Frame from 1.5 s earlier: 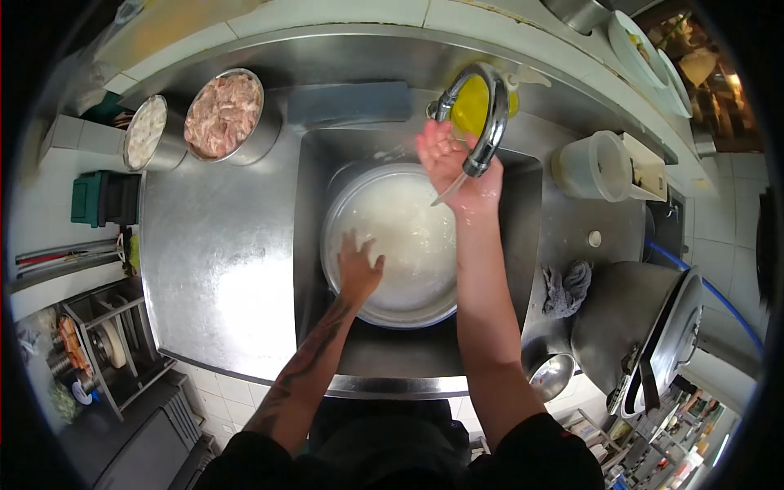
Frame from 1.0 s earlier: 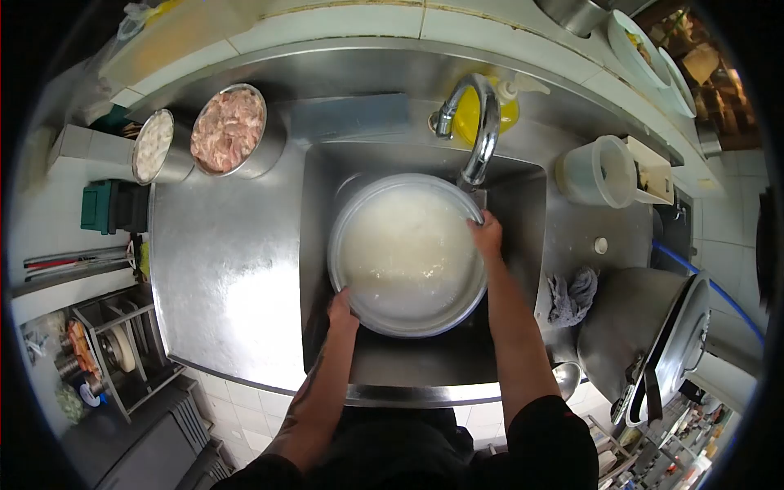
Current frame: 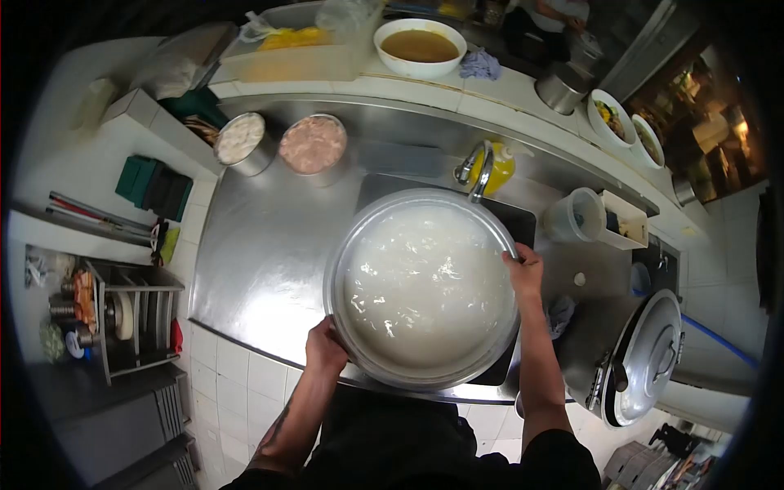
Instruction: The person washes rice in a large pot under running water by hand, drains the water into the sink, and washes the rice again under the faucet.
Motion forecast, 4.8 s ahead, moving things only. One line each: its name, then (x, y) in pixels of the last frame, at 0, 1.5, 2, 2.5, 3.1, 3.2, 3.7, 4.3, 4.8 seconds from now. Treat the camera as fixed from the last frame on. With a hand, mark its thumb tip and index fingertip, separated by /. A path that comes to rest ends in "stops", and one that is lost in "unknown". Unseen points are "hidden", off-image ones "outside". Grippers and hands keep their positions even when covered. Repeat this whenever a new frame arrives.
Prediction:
large metal pot of rice: (423, 289) (251, 290) (270, 281) stops
left hand: (332, 316)/(343, 309) (190, 247)/(188, 226) (249, 244)/(249, 231) (267, 240)/(272, 250) (250, 246)/(262, 248) (253, 239)/(262, 248) (244, 252)/(244, 249) (259, 270)/(263, 268) (254, 254)/(265, 254)
right hand: (505, 251)/(509, 243) (326, 325)/(344, 313) (327, 254)/(353, 255) (306, 250)/(312, 253) (253, 253)/(261, 254) (261, 248)/(275, 254) (311, 277)/(326, 265) (307, 280)/(317, 278) (256, 262)/(250, 260)

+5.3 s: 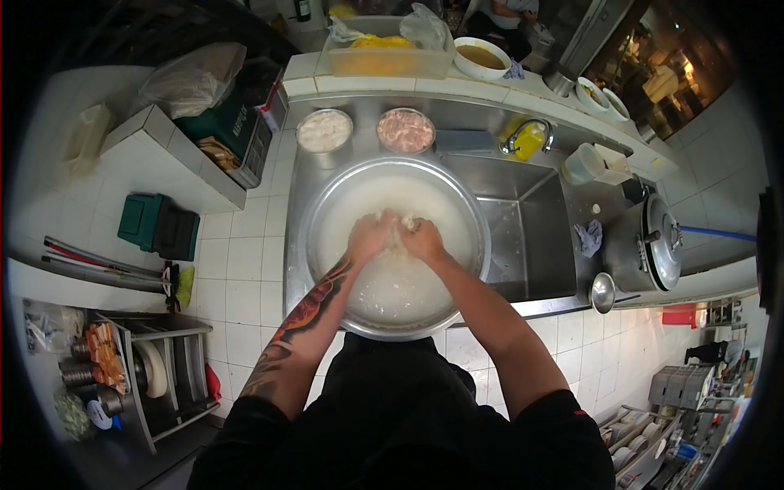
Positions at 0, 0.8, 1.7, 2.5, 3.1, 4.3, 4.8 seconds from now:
left hand: (390, 210)/(387, 219) (362, 264)/(355, 264) (391, 255)/(392, 230) (363, 210)/(360, 216) (393, 199)/(390, 203) (354, 233)/(351, 233) (391, 228)/(388, 228)
right hand: (398, 221)/(404, 226) (422, 258)/(425, 260) (393, 228)/(392, 228) (434, 214)/(435, 220) (415, 203)/(405, 203) (431, 237)/(435, 234) (401, 225)/(387, 225)

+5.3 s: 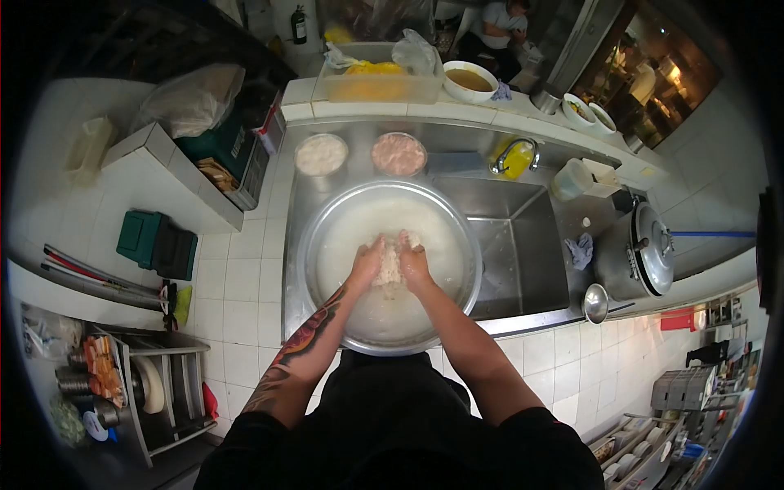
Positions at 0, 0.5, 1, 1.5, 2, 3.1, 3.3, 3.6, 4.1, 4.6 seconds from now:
left hand: (385, 233)/(385, 240) (371, 244)/(368, 236) (361, 236)/(351, 246) (375, 229)/(388, 229) (369, 241)/(380, 242) (361, 269)/(358, 270) (372, 250)/(373, 253) (375, 223)/(388, 231) (376, 232)/(391, 230) (372, 236)/(388, 233)
right hand: (398, 234)/(397, 242) (411, 243)/(416, 241) (422, 243)/(417, 246) (390, 238)/(381, 234) (388, 233)/(391, 224) (414, 263)/(413, 266) (405, 249)/(392, 251) (391, 239)/(379, 234) (375, 246)/(386, 226) (385, 237)/(385, 223)

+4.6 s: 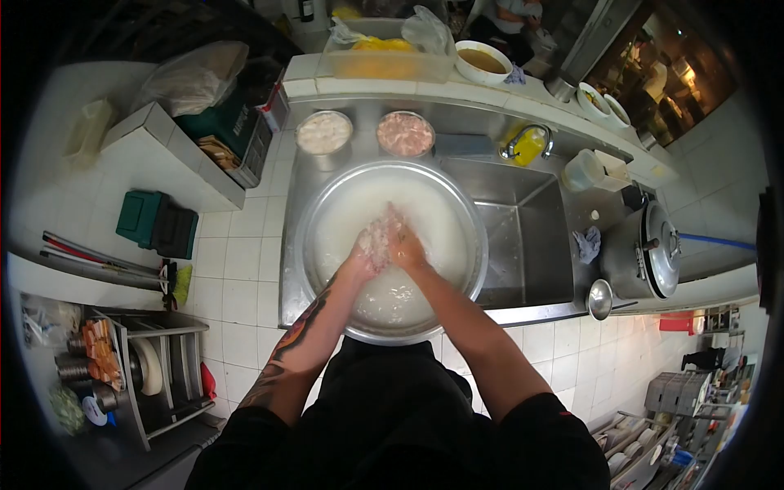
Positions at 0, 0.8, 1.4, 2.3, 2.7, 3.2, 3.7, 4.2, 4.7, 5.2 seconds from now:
left hand: (374, 219)/(391, 215) (349, 205)/(347, 210) (388, 195)/(389, 200) (360, 251)/(356, 251) (378, 233)/(373, 232) (362, 291)/(364, 281) (399, 250)/(404, 242) (314, 231)/(309, 232) (301, 242)/(299, 240) (308, 226)/(307, 221)
right hand: (388, 220)/(389, 205) (442, 218)/(439, 222) (414, 208)/(401, 203) (400, 265)/(404, 257) (398, 303)/(401, 291) (400, 259)/(403, 250) (422, 249)/(417, 248) (470, 260)/(484, 238) (469, 254)/(481, 237) (471, 254)/(478, 240)

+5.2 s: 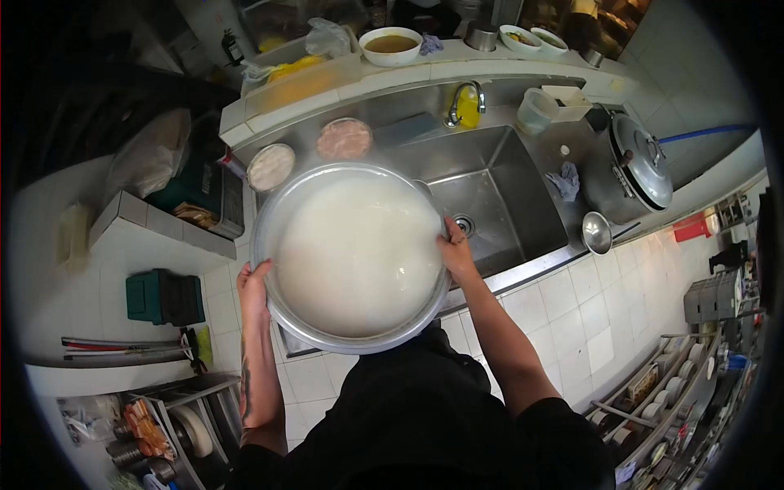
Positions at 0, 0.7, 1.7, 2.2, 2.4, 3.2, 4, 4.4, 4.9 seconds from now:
large metal pot of rice: (352, 257) (355, 252) (359, 249) (357, 248) (356, 247) (355, 240) (356, 240) (357, 241) (349, 237)
left hand: (269, 258)/(268, 254) (270, 246)/(269, 241) (270, 242)/(269, 238) (266, 241)/(265, 240) (272, 238)/(271, 234) (264, 227)/(261, 226) (264, 223)/(265, 222) (261, 227)/(253, 227) (257, 223)/(261, 221)
right hand: (438, 232)/(442, 216) (464, 220)/(461, 215) (453, 229)/(449, 214) (452, 228)/(446, 214) (452, 227)/(448, 214) (446, 216)/(442, 207) (450, 222)/(445, 211) (447, 218)/(443, 208) (437, 217)/(433, 208)

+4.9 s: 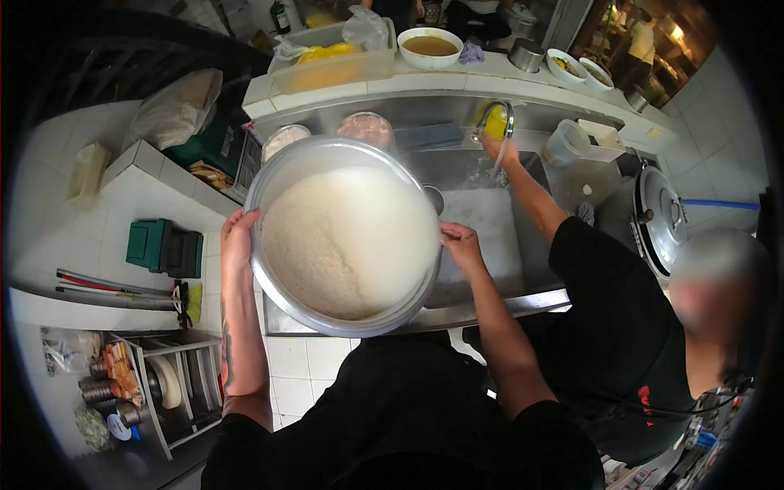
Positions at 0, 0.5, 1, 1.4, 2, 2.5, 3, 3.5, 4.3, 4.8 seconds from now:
left hand: (254, 207)/(259, 205) (258, 207)/(263, 204) (263, 200)/(268, 200) (266, 196)/(268, 196) (268, 195)/(270, 195) (271, 195)/(271, 193) (281, 204)/(281, 192) (281, 202)/(281, 194) (284, 200)/(285, 193) (288, 195)/(289, 188)
right hand: (439, 232)/(438, 223) (461, 231)/(456, 232) (444, 237)/(444, 232) (444, 240)/(443, 235) (443, 239)/(445, 234) (444, 238)/(445, 233) (445, 243)/(445, 237) (445, 244)/(447, 229) (442, 233)/(445, 226) (446, 232)/(448, 226)

